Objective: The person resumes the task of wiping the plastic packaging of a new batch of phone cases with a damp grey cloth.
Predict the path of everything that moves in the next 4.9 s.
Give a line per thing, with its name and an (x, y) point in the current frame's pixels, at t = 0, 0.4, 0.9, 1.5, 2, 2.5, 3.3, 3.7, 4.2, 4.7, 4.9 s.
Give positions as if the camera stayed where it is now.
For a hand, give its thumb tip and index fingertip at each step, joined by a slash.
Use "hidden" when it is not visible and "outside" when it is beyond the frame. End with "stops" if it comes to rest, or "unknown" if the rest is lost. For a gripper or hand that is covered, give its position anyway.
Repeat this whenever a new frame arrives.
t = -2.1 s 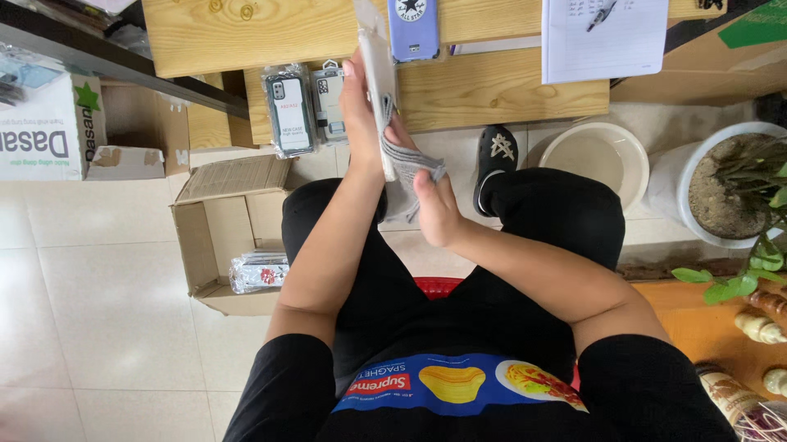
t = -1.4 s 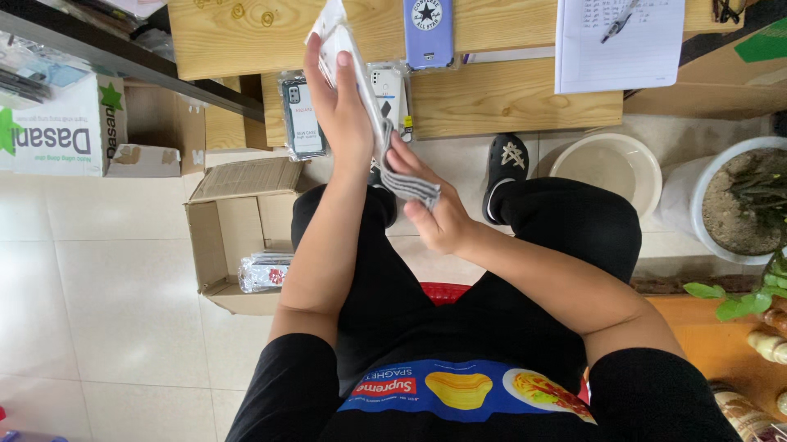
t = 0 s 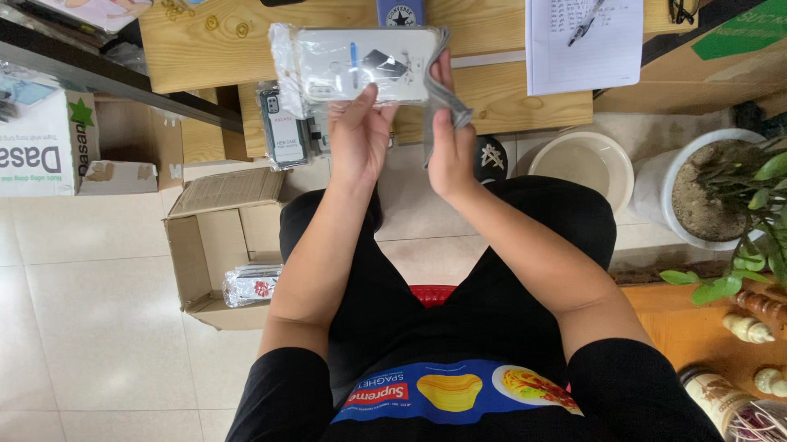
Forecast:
grey cloth: (443, 101) (407, 151) (409, 103) (513, 57) (516, 63) (508, 76) (509, 71) (487, 84) (432, 127) (502, 128) (498, 153)
clear phone case in plastic bag: (357, 69) (314, 52) (394, 66) (416, 86) (399, 23) (399, 31) (399, 34) (389, 49) stops
left hand: (376, 92)/(364, 68) (315, 67)/(303, 53) (346, 92)/(402, 73) (409, 109)/(415, 91) (392, 21)/outside (378, 19)/(375, 19) (398, 86)/(397, 27) (420, 83)/(390, 17) (395, 86)/(378, 97) (385, 141)/(352, 124) (385, 134)/(343, 109)
right hand: (441, 116)/(438, 71) (451, 117)/(429, 139) (375, 158)/(369, 111) (558, 30)/(533, 1) (564, 36)/(529, 17) (554, 45)/(518, 29) (558, 37)/(516, 28) (544, 35)/(514, 49) (459, 120)/(432, 102) (535, 109)/(526, 106) (527, 129)/(518, 128)

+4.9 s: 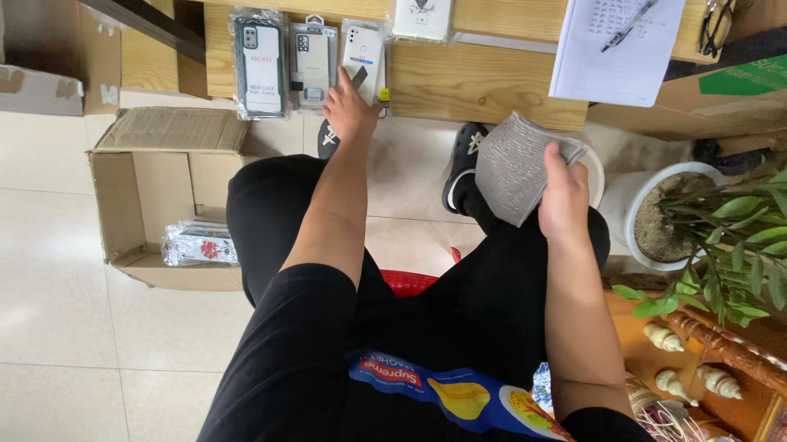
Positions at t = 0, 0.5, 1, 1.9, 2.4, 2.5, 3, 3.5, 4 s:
grey cloth: (516, 166) (507, 137) (553, 164) (486, 164) (398, 206) (406, 208) (517, 162) (405, 206) (491, 183)
clear phone case in plastic bag: (360, 64) (405, 98) (501, 161) (497, 156) (377, 134) (367, 132) (490, 217) (382, 141) (432, 149)
left hand: (382, 110)/(340, 71) (438, 138)/(392, 118) (481, 190)/(458, 169) (425, 191)/(465, 154) (337, 138)/(346, 88) (326, 134)/(332, 84) (470, 205)/(490, 163) (344, 142)/(350, 93) (440, 171)/(449, 138)
right hand: (556, 150)/(541, 143) (521, 106)/(518, 121) (536, 154)/(518, 143) (435, 226)/(445, 161) (392, 265)/(371, 228) (423, 247)/(394, 208) (476, 231)/(475, 145) (412, 264)/(376, 222) (524, 191)/(508, 139)

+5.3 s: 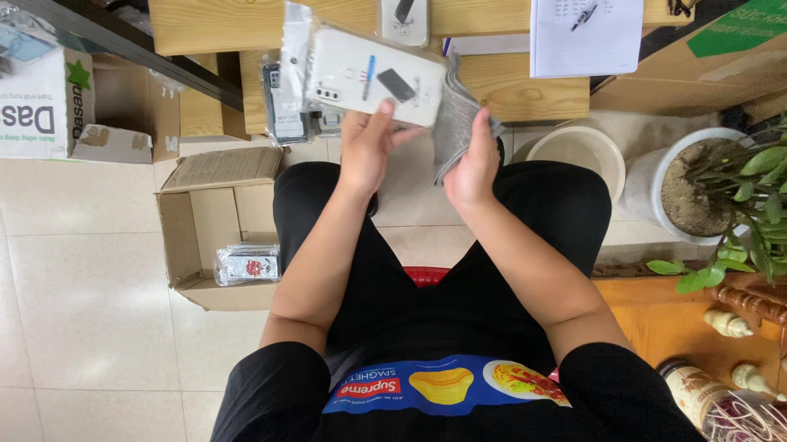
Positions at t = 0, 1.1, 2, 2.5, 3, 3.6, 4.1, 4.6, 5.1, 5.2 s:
grey cloth: (457, 120) (473, 89) (483, 84) (409, 134) (478, 85) (385, 192) (442, 107) (392, 176) (449, 100) (447, 110)
clear phone case in plastic bag: (371, 79) (423, 126) (434, 131) (405, 89) (459, 144) (362, 91) (425, 129) (370, 98) (440, 141) (434, 144)
left hand: (390, 108)/(397, 84) (424, 146)/(428, 110) (411, 139)/(433, 106) (382, 122)/(410, 113) (457, 166)/(473, 137) (356, 94)/(352, 65) (431, 143)/(424, 103) (364, 91)/(367, 65) (438, 145)/(454, 119) (415, 135)/(449, 114)
right hand: (487, 118)/(458, 96) (478, 102)/(476, 59) (520, 85)/(485, 43) (386, 192)/(374, 131) (492, 107)/(476, 59) (397, 217)/(377, 169) (469, 135)/(436, 77) (394, 206)/(381, 159) (466, 124)/(446, 75) (456, 136)/(438, 87)

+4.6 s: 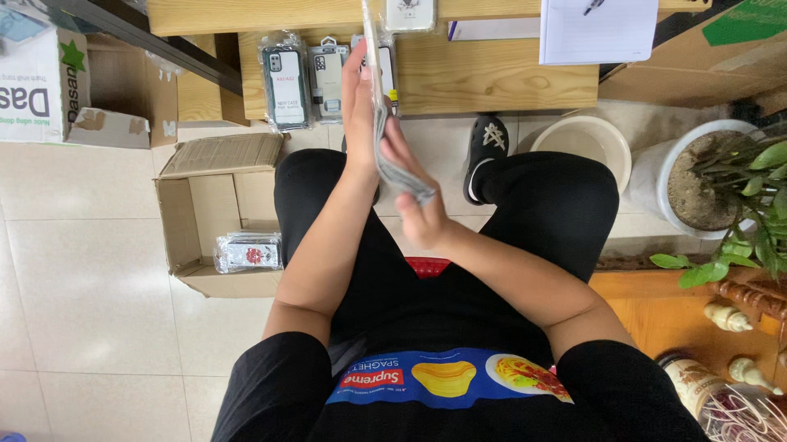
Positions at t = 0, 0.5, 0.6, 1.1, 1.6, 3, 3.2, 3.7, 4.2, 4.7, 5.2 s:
grey cloth: (396, 166) (458, 88) (455, 98) (467, 96) (412, 134) (434, 99) (456, 96) (432, 98) (445, 86) (408, 120) (459, 89)
clear phone case in plastic bag: (374, 83) (446, 131) (440, 133) (414, 114) (393, 85) (411, 142) (415, 138) (409, 150) (408, 142) (405, 142) (417, 149)
left hand: (368, 77)/(371, 49) (444, 135)/(461, 107) (420, 124)/(456, 102) (399, 110)/(414, 82) (353, 92)/(421, 81) (424, 143)/(433, 123) (424, 136)/(435, 102) (419, 143)/(428, 120) (412, 144)/(422, 104) (435, 150)/(422, 71) (424, 149)/(428, 87)
right hand: (398, 197)/(385, 148) (474, 114)/(455, 61) (464, 125)/(446, 73) (499, 78)/(499, 89) (369, 190)/(361, 141) (440, 111)/(427, 78) (474, 89)/(451, 89) (429, 134)/(409, 108) (448, 107)/(443, 74) (399, 175)/(383, 118) (476, 83)/(463, 64)

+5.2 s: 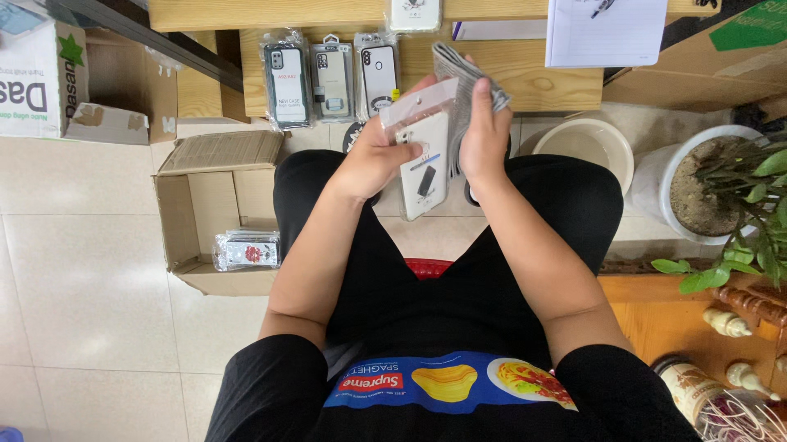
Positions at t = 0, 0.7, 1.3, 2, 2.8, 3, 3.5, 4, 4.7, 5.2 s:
grey cloth: (465, 92) (420, 121) (474, 110) (468, 124) (435, 97) (450, 92) (414, 107) (447, 100) (458, 72) (413, 164)
clear phone case in plastic bag: (422, 152) (416, 156) (410, 142) (415, 147) (422, 163) (425, 160) (408, 160) (405, 156) (418, 168) (346, 84)
left hand: (429, 153)/(434, 90) (426, 154)/(433, 124) (411, 125)/(421, 93) (417, 133)/(402, 83) (435, 151)/(432, 95) (434, 153)/(437, 90) (423, 140)/(426, 134) (413, 144)/(414, 79) (414, 157)/(427, 89) (315, 73)/(303, 36)
right hand: (483, 87)/(469, 67) (408, 186)/(375, 143) (525, 102)/(479, 74) (500, 128)/(449, 104) (437, 115)/(439, 73) (455, 96)/(453, 60) (405, 156)/(385, 114) (451, 95)/(434, 99) (472, 85)/(454, 98) (432, 122)/(428, 120)

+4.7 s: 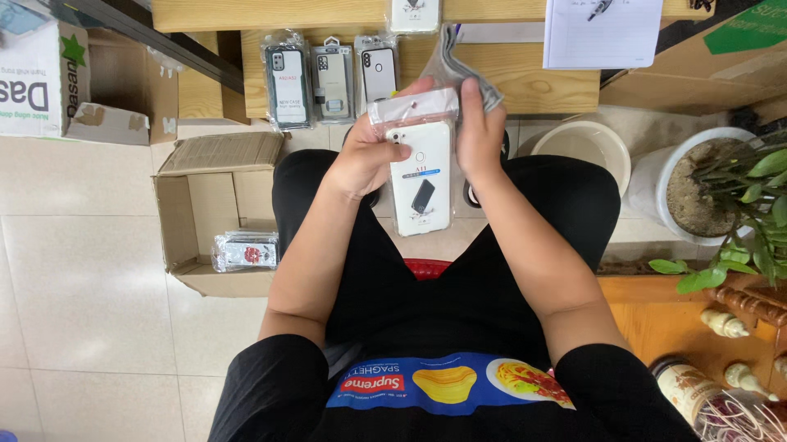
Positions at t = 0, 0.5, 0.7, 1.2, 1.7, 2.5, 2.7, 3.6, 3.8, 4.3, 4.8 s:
grey cloth: (457, 74) (414, 164) (437, 143) (410, 125) (482, 56) (448, 89) (467, 64) (453, 95) (478, 89) (396, 140) (452, 84)
clear phone case in plastic bag: (419, 167) (348, 85) (372, 80) (402, 82) (450, 129) (431, 125) (450, 134) (407, 101) (428, 115) (385, 91) (439, 129)
left hand: (415, 157)/(427, 90) (318, 74)/(306, 39) (349, 77)/(328, 48) (369, 93)/(416, 83) (452, 148)/(453, 100) (407, 122)/(443, 99) (455, 151)/(457, 101) (405, 119)/(404, 76) (426, 134)/(421, 90) (350, 77)/(401, 77) (429, 123)/(458, 102)
right hand: (471, 87)/(454, 99) (433, 124)/(428, 122) (442, 117)/(447, 132) (381, 190)/(367, 140) (516, 60)/(489, 37) (427, 132)/(427, 78) (475, 82)/(458, 43) (455, 123)/(441, 73) (494, 96)/(471, 50) (376, 199)/(356, 148) (451, 95)/(451, 40)

